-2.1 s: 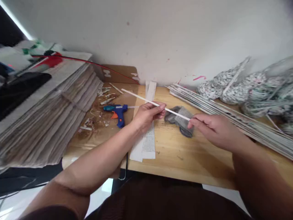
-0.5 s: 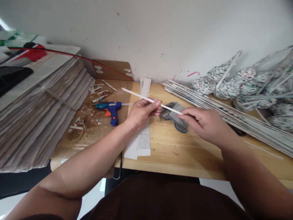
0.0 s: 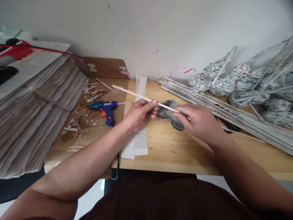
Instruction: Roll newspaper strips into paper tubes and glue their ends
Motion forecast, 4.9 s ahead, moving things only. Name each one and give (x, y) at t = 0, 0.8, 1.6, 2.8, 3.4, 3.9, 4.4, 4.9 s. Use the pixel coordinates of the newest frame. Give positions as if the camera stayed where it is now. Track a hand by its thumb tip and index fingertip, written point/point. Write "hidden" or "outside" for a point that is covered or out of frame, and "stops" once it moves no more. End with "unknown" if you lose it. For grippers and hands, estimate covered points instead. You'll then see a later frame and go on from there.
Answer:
rolled paper tube: (179, 112) (178, 114) (179, 116) (190, 118) (191, 120) (194, 122) (195, 123) (203, 117)
left hand: (159, 100)/(157, 104) (163, 105)/(158, 106) (164, 108)/(162, 107) (162, 105)/(160, 105) (162, 105)/(161, 105) (162, 105)/(161, 105) (161, 104)/(158, 104) (157, 98)/(155, 98)
right hand: (175, 114)/(171, 114) (176, 115)/(177, 121) (176, 116)/(172, 121) (176, 116)/(176, 121) (177, 117)/(177, 125) (178, 116)/(175, 123) (175, 114)/(174, 118) (179, 109)/(176, 112)

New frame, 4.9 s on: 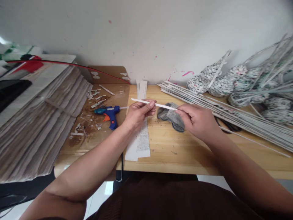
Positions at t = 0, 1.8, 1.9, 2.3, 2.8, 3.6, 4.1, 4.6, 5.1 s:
rolled paper tube: (201, 119) (193, 116) (193, 117) (197, 116) (196, 118) (193, 116) (195, 117) (193, 112) (198, 117)
left hand: (157, 102)/(155, 102) (160, 107)/(155, 104) (160, 107)/(155, 104) (151, 99)/(149, 100) (156, 102)/(154, 104) (157, 104)/(155, 102) (160, 107)/(157, 104) (151, 98)/(149, 99) (149, 98)/(147, 99)
right hand: (179, 111)/(176, 115) (164, 110)/(162, 111) (164, 110)/(161, 111) (167, 108)/(164, 108) (167, 109)/(163, 108) (166, 109)/(163, 110) (167, 109)/(167, 111) (169, 107)/(168, 106) (170, 107)/(170, 110)

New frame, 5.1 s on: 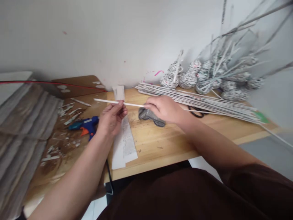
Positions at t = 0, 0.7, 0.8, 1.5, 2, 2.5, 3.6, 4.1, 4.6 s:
rolled paper tube: (170, 110) (169, 108) (168, 108) (170, 114) (170, 114) (173, 116) (170, 116) (169, 116) (168, 113)
left hand: (123, 102)/(122, 103) (119, 99)/(120, 102) (119, 99)/(119, 101) (115, 97)/(115, 102) (116, 98)/(117, 102) (124, 103)/(124, 103) (120, 101)/(121, 103) (106, 94)/(111, 101) (114, 96)/(114, 100)
right hand: (145, 106)/(146, 109) (146, 105)/(148, 109) (146, 104)/(149, 110) (143, 105)/(145, 113) (143, 107)/(142, 112) (141, 108)/(141, 113) (140, 107)/(141, 115) unknown

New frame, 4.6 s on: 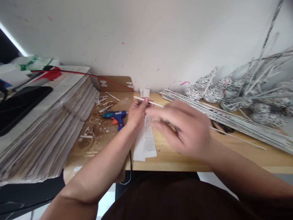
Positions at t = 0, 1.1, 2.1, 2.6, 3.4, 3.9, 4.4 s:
rolled paper tube: (197, 121) (195, 120) (197, 123) (197, 126) (194, 119) (193, 116) (199, 116)
left hand: (149, 97)/(147, 101) (161, 105)/(157, 106) (151, 97)/(150, 100) (151, 97)/(149, 101) (157, 103)/(153, 103) (158, 105)/(156, 105) (159, 106)/(156, 106)
right hand: (155, 116)/(149, 106) (161, 108)/(159, 113) (155, 104)/(156, 109) (154, 105)/(158, 113) (162, 109)/(161, 111) (166, 109)/(164, 112) (176, 111)/(173, 112)

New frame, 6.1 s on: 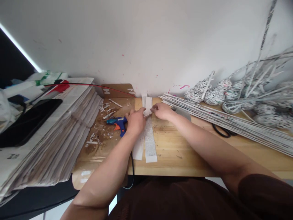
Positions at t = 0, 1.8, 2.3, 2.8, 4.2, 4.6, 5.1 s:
long pale newspaper strip: (142, 130) (153, 122) (129, 172) (145, 209) (138, 193) (147, 180) (151, 160)
left hand: (146, 116)/(146, 109) (135, 101)/(135, 104) (40, 81)/(83, 85) (137, 159)/(146, 158) unknown
right hand: (150, 110)/(151, 111) (161, 112)/(160, 111) (163, 208)/(146, 207) (156, 183)/(133, 151) (154, 124)/(148, 129) (150, 132)/(146, 137) (168, 115)/(172, 114)

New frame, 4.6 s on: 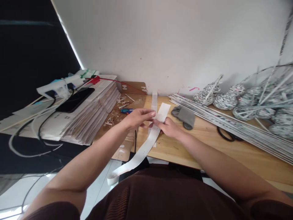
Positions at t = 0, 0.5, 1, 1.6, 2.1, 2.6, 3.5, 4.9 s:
long pale newspaper strip: (144, 150) (151, 142) (156, 141) (155, 144) (154, 141) stops
grey cloth: (184, 116) (184, 116) (175, 116) (173, 115) (167, 107) stops
left hand: (155, 114)/(156, 114) (165, 104)/(165, 106) (167, 108)/(167, 112) (167, 108)/(166, 111) (167, 107)/(167, 110) (171, 112)/(172, 115) (171, 112)/(171, 116) (172, 115)/(172, 118)
right hand: (153, 120)/(150, 125) (173, 111)/(177, 112) (173, 111)/(176, 115) (172, 112)/(176, 114) (177, 106)/(175, 109) (171, 109)/(169, 115) (170, 112)/(166, 113) (170, 110)/(170, 114)

